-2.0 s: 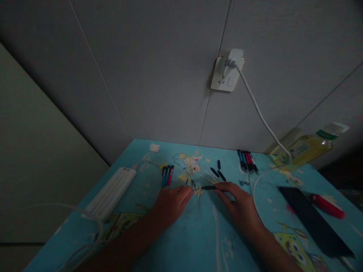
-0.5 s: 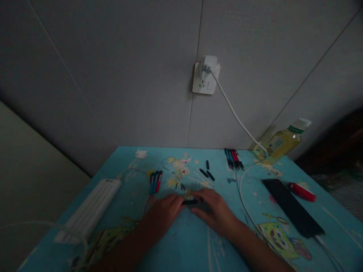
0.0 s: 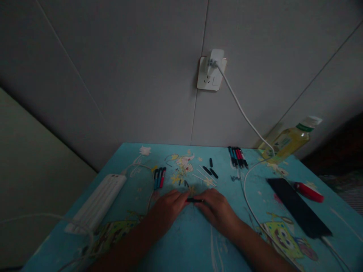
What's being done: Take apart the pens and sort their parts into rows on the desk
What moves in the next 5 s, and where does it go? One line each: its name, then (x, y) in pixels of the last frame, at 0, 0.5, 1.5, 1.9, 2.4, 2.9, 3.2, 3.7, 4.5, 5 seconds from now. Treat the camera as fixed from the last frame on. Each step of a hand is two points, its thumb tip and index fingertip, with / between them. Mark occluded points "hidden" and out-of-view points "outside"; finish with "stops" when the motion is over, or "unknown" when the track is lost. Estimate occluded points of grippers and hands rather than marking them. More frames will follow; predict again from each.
red pen with black grip: (191, 200) (191, 199) (191, 202) (191, 195) (190, 195) (191, 196) (192, 197) (192, 197) (194, 183) hidden
right hand: (196, 206)/(193, 201) (197, 204)/(195, 202) (198, 203)/(200, 213) (228, 178)/(229, 180) (229, 179)/(229, 181) (206, 190)/(205, 189) (200, 196)/(197, 195) (200, 200)/(199, 199) (180, 205)/(179, 194) (169, 212)/(161, 183)

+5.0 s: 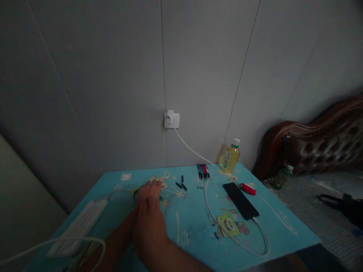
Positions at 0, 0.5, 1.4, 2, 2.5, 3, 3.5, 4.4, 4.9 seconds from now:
red pen with black grip: hidden hidden hidden (165, 190) (164, 201) (164, 201) (159, 196) (189, 168) (193, 169)
right hand: (142, 212)/(137, 192) (144, 213)/(137, 198) (142, 222)/(132, 217) (170, 194)/(171, 187) (173, 191)/(172, 189) (173, 191)/(171, 188) (169, 202)/(165, 199) (194, 176)/(197, 180) (199, 174)/(199, 177)

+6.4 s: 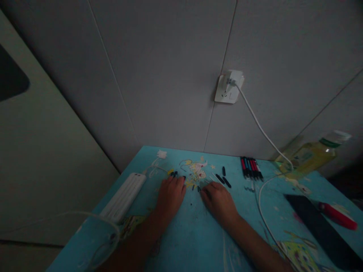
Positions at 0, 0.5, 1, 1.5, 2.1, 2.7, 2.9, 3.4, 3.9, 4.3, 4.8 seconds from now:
red pen barrel: (184, 178) (192, 183) (200, 196) (204, 199) (203, 200) (201, 196) (200, 193) (196, 194) (198, 195) hidden hidden
white ink refill: hidden hidden hidden hidden hidden hidden hidden (214, 189) (207, 196) stops
small dark pen plunger: (199, 189) (205, 192) (212, 197) (212, 197) (213, 198) (213, 198) (213, 198) (213, 198) (213, 198) (213, 198) hidden
left hand: (184, 186)/(184, 183) (191, 186)/(194, 181) (199, 195)/(199, 184) (202, 201)/(199, 201) (201, 204)/(204, 202) (199, 201)/(204, 192) (198, 199)/(203, 189) (197, 197)/(198, 194) (198, 197)/(199, 197) stops
right hand: (204, 192)/(204, 193) (207, 191)/(208, 196) (215, 198)/(214, 200) (212, 203)/(208, 198) (218, 195)/(214, 190) (223, 193)/(220, 194) (223, 192)/(221, 195) (224, 192)/(223, 194) (221, 196)/(217, 197) (222, 197)/(217, 197) (216, 197)/(213, 194)

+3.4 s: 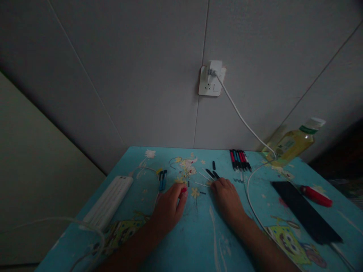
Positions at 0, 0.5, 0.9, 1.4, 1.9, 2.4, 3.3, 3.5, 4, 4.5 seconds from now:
white ink refill: (204, 184) (197, 191) (198, 190) (197, 190) (196, 198) stops
left hand: (186, 194)/(187, 191) (188, 194)/(189, 193) (188, 194)/(190, 197) (187, 195)/(189, 196) (190, 201)/(191, 199) (191, 203)/(188, 206) stops
right hand: (214, 186)/(213, 188) (211, 190)/(207, 192) (212, 191)/(207, 192) (205, 192)/(202, 189) (200, 200)/(198, 200) (197, 203)/(197, 206) stops

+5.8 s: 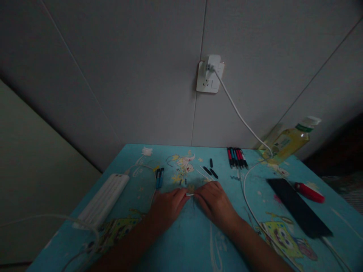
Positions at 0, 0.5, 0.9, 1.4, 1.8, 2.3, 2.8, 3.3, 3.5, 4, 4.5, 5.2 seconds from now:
red pen barrel: (185, 196) (185, 198) (183, 191) hidden hidden hidden (167, 174) (179, 203) (181, 201) hidden hidden hidden
pair of blue pen barrels: (159, 178) (159, 178) (159, 178) (159, 178) (159, 178) (163, 172) (172, 169) (193, 194) (193, 194) (194, 196) (171, 174) (171, 176)
white ink refill: (190, 195) (190, 198) (194, 190) (192, 196) (188, 185) (167, 168) (180, 179) (199, 193) (197, 196) (193, 203) (177, 175) hidden
left hand: (188, 197)/(188, 195) (189, 199)/(187, 200) (185, 193)/(185, 195) (189, 200)/(190, 198) (180, 190)/(180, 192) (165, 178)/(162, 173) (168, 178)/(168, 177) (188, 203)/(182, 204) (190, 204)/(184, 205) (182, 201)/(184, 204) (165, 185)/(170, 181) (170, 183)/(172, 180)
right hand: (197, 198)/(195, 198) (197, 200)/(194, 200) (208, 193)/(204, 192) (201, 199)/(197, 198) (202, 196)/(198, 188) (202, 196)/(196, 193) (201, 197)/(195, 193) (200, 199)/(199, 184) (200, 195)/(197, 186) (198, 198)/(194, 191) (204, 191)/(201, 190) (202, 192)/(199, 188)

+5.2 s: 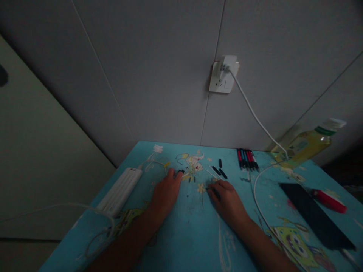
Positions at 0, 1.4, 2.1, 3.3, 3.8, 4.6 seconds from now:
red pen barrel: hidden hidden hidden hidden (185, 183) (180, 176)
pair of blue pen barrels: (180, 173) (176, 178) (176, 178) (181, 177) (193, 181) (187, 171)
left hand: (180, 179)/(181, 177) (202, 207)/(199, 208) (199, 200)/(199, 201) (179, 181)/(179, 180) (185, 184)/(188, 179) (182, 177)/(183, 174)
right hand: (211, 190)/(208, 187) (194, 160)/(191, 160) (194, 157)/(191, 156) (204, 177)/(201, 178) (207, 178)/(203, 178) (205, 181)/(201, 179)

